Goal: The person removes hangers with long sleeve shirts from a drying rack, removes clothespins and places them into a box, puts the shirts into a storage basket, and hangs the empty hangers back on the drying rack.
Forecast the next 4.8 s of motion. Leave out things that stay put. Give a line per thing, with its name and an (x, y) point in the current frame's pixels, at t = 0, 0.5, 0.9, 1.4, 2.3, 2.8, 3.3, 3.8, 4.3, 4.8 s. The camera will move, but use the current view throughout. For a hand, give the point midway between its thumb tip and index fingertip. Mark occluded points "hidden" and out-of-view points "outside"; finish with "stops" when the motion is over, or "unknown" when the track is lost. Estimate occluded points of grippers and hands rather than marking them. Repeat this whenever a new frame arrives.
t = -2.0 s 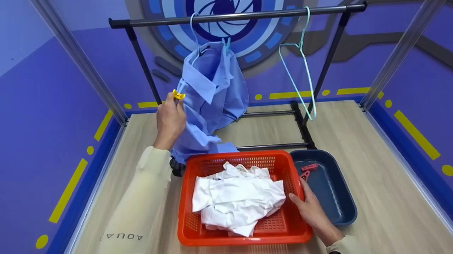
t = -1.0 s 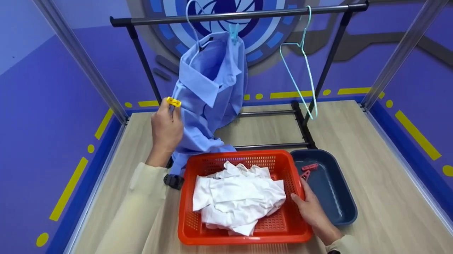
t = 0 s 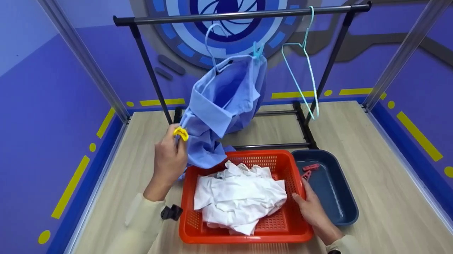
light blue long-sleeve shirt: (219, 113) (221, 131) (223, 140) (225, 149) (226, 152) stops
light blue wire hanger: (216, 69) (230, 96) (244, 111) (256, 131) hidden hidden hidden hidden hidden hidden
yellow clothespin: (181, 133) (192, 155) (203, 166) (202, 181) (206, 190) (204, 190) (200, 187) (198, 180) stops
teal clothespin: (258, 51) (270, 80) (281, 96) (294, 124) (298, 149) (297, 153) (296, 156) (298, 154) (299, 155) (303, 154)
left hand: (188, 133) (197, 155) (206, 165) (204, 177) (210, 184) (208, 185) (206, 185) stops
right hand: (299, 187) (299, 187) (299, 187) (311, 168) (303, 150) (301, 157) (302, 157) (303, 157) (305, 157) (311, 157)

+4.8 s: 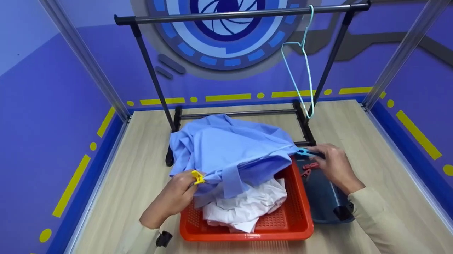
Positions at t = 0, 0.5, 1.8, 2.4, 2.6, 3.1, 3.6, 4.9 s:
light blue long-sleeve shirt: (226, 151) (227, 151) (225, 150) (219, 140) (220, 141) (222, 147) (225, 148) (228, 150)
light blue wire hanger: hidden hidden (256, 130) (214, 112) (220, 117) (239, 126) (255, 123) (286, 146)
yellow clothespin: (197, 177) (198, 178) (191, 173) (179, 163) (186, 165) (205, 170) (217, 175) (248, 190)
teal clothespin: (303, 152) (310, 159) (312, 189) stops
left hand: (203, 183) (203, 184) (196, 184) (191, 171) (197, 171) (214, 181) (225, 182) (246, 186)
right hand: (311, 155) (316, 162) (316, 188) (316, 176) (316, 170) (307, 169) (287, 176) (252, 197)

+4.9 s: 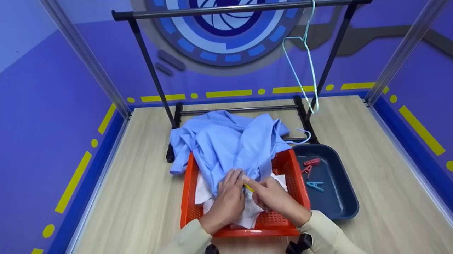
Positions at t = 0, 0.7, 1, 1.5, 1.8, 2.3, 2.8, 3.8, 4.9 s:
light blue wire hanger: (287, 143) (289, 143) (289, 143) (285, 140) (278, 136) (272, 126) (271, 122) (271, 121) (285, 132)
yellow clothespin: (248, 186) (247, 185) (247, 186) (250, 189) (254, 187) (274, 168) (293, 155) (307, 174) (307, 179)
left hand: (247, 183) (246, 183) (246, 182) (244, 181) (241, 180) (236, 177) (236, 176) (234, 176) (236, 183)
right hand: (252, 193) (256, 197) (259, 199) (263, 201) (268, 201) (284, 185) (297, 168) (309, 183) (301, 162)

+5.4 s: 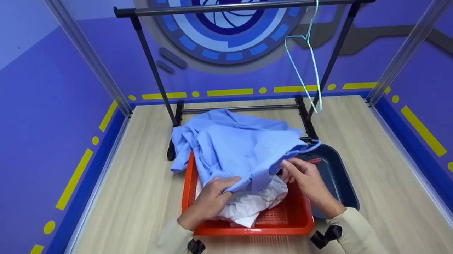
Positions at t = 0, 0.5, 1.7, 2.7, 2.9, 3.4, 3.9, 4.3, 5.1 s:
light blue wire hanger: (294, 152) (289, 162) (284, 166) (296, 155) (298, 152) (303, 150) (304, 144) (310, 146) (314, 149)
left hand: (241, 187) (243, 194) (262, 180) (257, 182) (258, 182) (259, 182) (259, 180) (253, 181) (248, 180)
right hand: (285, 169) (279, 170) (274, 175) (286, 166) (274, 175) (267, 179) (270, 172) (274, 170) (283, 175)

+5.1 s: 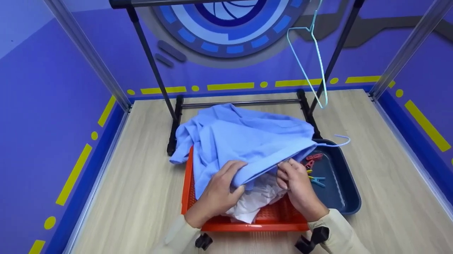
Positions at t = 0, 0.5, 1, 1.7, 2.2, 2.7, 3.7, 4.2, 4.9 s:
light blue wire hanger: (316, 145) (318, 147) (290, 163) (291, 172) (290, 171) (284, 164) (274, 166) (274, 159) (275, 132)
left hand: (249, 176) (256, 184) (251, 183) (247, 172) (247, 176) (247, 181) (246, 182) stops
right hand: (285, 171) (287, 174) (288, 175) (286, 185) (284, 185) (275, 184) (265, 186) (265, 182) (273, 154)

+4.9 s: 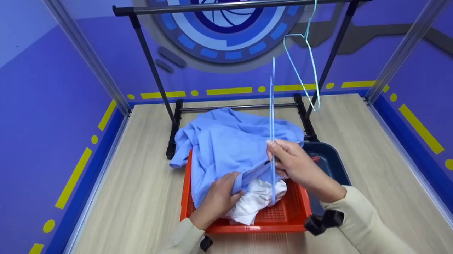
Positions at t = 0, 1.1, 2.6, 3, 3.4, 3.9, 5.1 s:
light blue long-sleeve shirt: (231, 148) (231, 154) stops
light blue wire hanger: (273, 134) (243, 83) (207, 64) (208, 68) (206, 69) (210, 71) (210, 71)
left hand: (245, 187) (244, 199) stops
right hand: (271, 155) (244, 96) (210, 79) (208, 80) (208, 84) (218, 86) (238, 122)

